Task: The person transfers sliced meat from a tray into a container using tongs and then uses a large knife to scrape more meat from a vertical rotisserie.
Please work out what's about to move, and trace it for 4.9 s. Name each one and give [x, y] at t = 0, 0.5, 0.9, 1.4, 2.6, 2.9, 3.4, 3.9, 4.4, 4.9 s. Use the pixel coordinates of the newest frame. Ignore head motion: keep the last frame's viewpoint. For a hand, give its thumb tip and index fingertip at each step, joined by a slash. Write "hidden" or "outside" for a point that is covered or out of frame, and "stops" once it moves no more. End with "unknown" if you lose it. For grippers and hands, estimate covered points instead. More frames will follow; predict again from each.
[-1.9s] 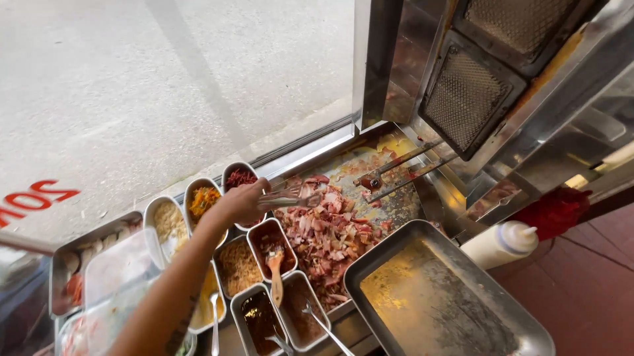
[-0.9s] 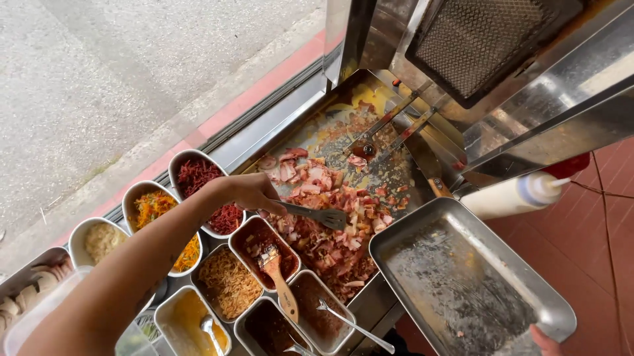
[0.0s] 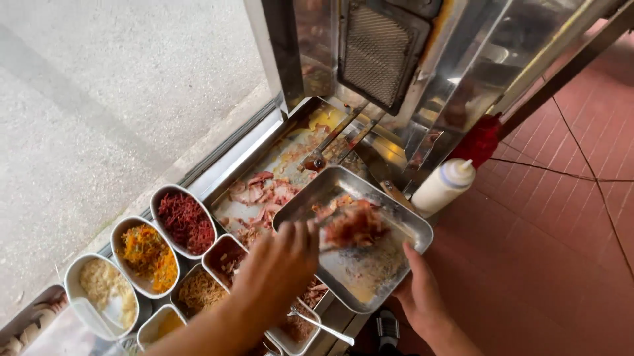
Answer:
metal tongs: [329, 235] [340, 252] [212, 204] [258, 239] [305, 226] [312, 261] [272, 240] [225, 194] [304, 214] [298, 217]
rectangular steel tray: [354, 237] [359, 246] [419, 272] [422, 286] [365, 266] [367, 262] [377, 271] [444, 293] [445, 296] [425, 287]
sliced meat: [355, 225] [356, 244] [407, 269] [414, 284] [354, 260] [354, 255] [361, 263] [425, 287] [425, 289] [406, 276]
left hand: [287, 261]/[306, 219] [320, 273]/[310, 248] [193, 212]/[183, 210] [235, 232]/[219, 240] [280, 241]/[301, 222] [287, 288]/[290, 239] [262, 271]/[262, 229] [205, 192]/[198, 198] [283, 208]/[271, 216] [281, 220]/[278, 224]
right hand: [406, 245]/[389, 238] [418, 251]/[394, 248] [476, 279]/[461, 274] [477, 298]/[467, 299] [423, 269]/[403, 268] [425, 273]/[404, 270] [437, 281]/[416, 277] [488, 344]/[502, 325] [493, 342]/[501, 330] [480, 302]/[470, 299]

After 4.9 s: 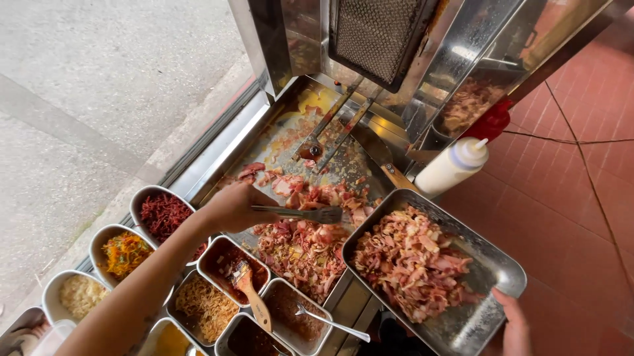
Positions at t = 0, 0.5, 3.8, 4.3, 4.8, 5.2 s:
metal tongs: [297, 213] [352, 238] hidden hidden [290, 181] [311, 216]
rectangular steel tray: [433, 273] [353, 245] hidden hidden [453, 266] [456, 273]
sliced meat: [411, 262] [346, 238] hidden hidden [441, 267] [444, 274]
left hand: [279, 217]/[276, 222] [309, 270]/[338, 230] [211, 227]/[214, 229] [215, 216]/[218, 221] [267, 207]/[277, 191] [296, 234]/[297, 222]
right hand: [492, 285]/[479, 282] [425, 239]/[390, 235] unknown

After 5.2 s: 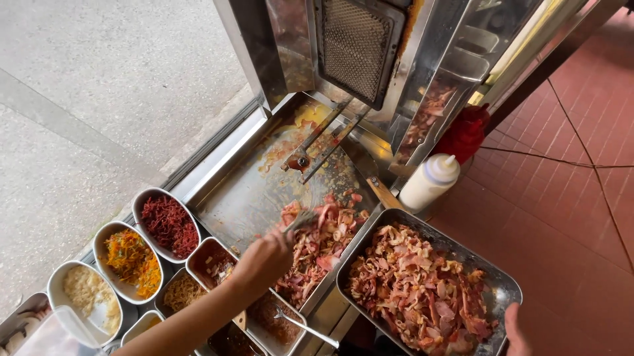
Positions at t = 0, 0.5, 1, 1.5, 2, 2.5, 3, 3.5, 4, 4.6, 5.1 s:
metal tongs: [295, 223] [244, 217] [316, 226] [271, 218] [337, 271] [347, 296] [318, 294] [224, 226] [299, 209] [320, 202] [317, 203]
rectangular steel tray: [428, 287] [438, 295] [423, 292] [382, 274] [347, 276] [351, 273] [352, 273] [433, 293] [439, 300] [441, 303] [436, 305]
sliced meat: [416, 287] [426, 297] [412, 292] [377, 271] [349, 272] [350, 270] [352, 270] [423, 289] [430, 299] [433, 302] [428, 304]
left hand: [279, 240]/[281, 228] [221, 217]/[219, 222] [293, 234]/[296, 238] [251, 233]/[264, 224] [295, 303]/[322, 268] [311, 323]/[321, 290] [299, 318]/[311, 274] [204, 231]/[199, 238] [272, 227]/[280, 216] [316, 216]/[303, 211] [306, 214]/[296, 208]
right hand: [496, 285]/[469, 301] [514, 307]/[451, 316] [507, 308]/[451, 310] [451, 277]/[421, 270] [419, 264]/[384, 259] [427, 261]/[394, 255] [432, 262]/[394, 251] [511, 293]/[457, 294] [526, 310]/[488, 308] [533, 312]/[492, 309] [528, 319]/[488, 306]

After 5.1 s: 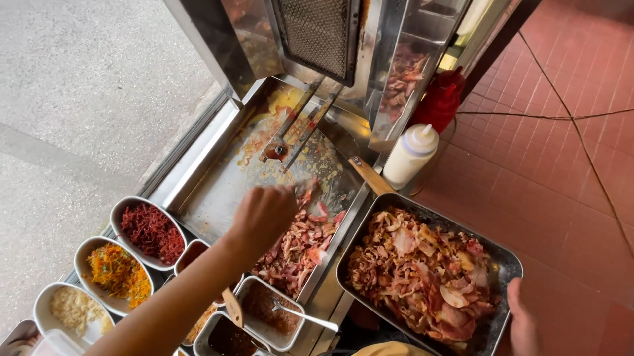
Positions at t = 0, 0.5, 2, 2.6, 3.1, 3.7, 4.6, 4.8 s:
metal tongs: [300, 190] [283, 184] [290, 195] [280, 205] [321, 247] [292, 271] [275, 231] [291, 237]
rectangular steel tray: [429, 276] [426, 273] [434, 276] [404, 272] [382, 260] [385, 260] [414, 273] [403, 275]
sliced meat: [421, 276] [417, 273] [424, 274] [396, 269] [378, 257] [379, 257] [405, 270] [395, 272]
left hand: [290, 202]/[279, 198] [273, 201]/[268, 197] [263, 194]/[259, 205] [254, 214]/[265, 209] [291, 276]/[292, 242] [267, 297]/[268, 260] [250, 227]/[246, 237] [269, 237]/[265, 247]
right hand: [518, 278]/[480, 270] [512, 270]/[475, 267] [520, 283]/[492, 283] [477, 265]/[440, 268] [447, 252]/[427, 255] [452, 253]/[445, 254] [490, 270]/[466, 279] [475, 268]/[447, 276]

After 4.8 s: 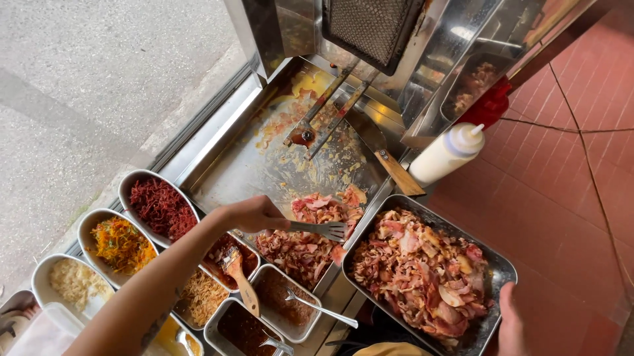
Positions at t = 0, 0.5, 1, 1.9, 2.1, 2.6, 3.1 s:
metal tongs: [309, 227] [279, 205] [326, 254] [310, 258] [307, 253] [327, 184] [282, 194]
rectangular steel tray: [429, 277] [402, 256] [390, 252] [392, 253] [391, 251] [450, 285] [455, 288]
sliced meat: [420, 273] [395, 253] [385, 248] [387, 250] [386, 248] [440, 280] [444, 284]
left hand: [286, 226]/[281, 235] [253, 215]/[253, 221] [315, 283]/[308, 246] [276, 268]/[285, 238] [280, 270]/[285, 238] [312, 202]/[304, 192] [263, 208]/[269, 209]
right hand: [512, 277]/[473, 281] [474, 257]/[446, 255] [460, 252]/[431, 251] [461, 253]/[436, 254] [460, 255]/[438, 256] [534, 286]/[487, 288] [532, 305]/[496, 290]

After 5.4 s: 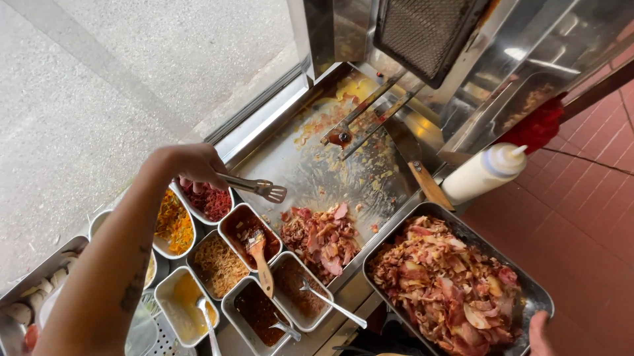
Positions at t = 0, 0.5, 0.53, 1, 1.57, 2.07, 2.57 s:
metal tongs: [250, 185] [304, 225] [310, 227] [305, 220] [359, 227] [364, 254] [379, 278]
rectangular steel tray: hidden hidden hidden [439, 279] [400, 266] [396, 264] [410, 261]
sliced meat: hidden hidden hidden [428, 274] [398, 262] [395, 258] [404, 254]
left hand: [227, 189]/[225, 180] [281, 220]/[281, 222] [287, 223]/[287, 225] [282, 224]/[291, 223] [323, 256]/[340, 224] [342, 291]/[342, 254] [360, 323]/[346, 278]

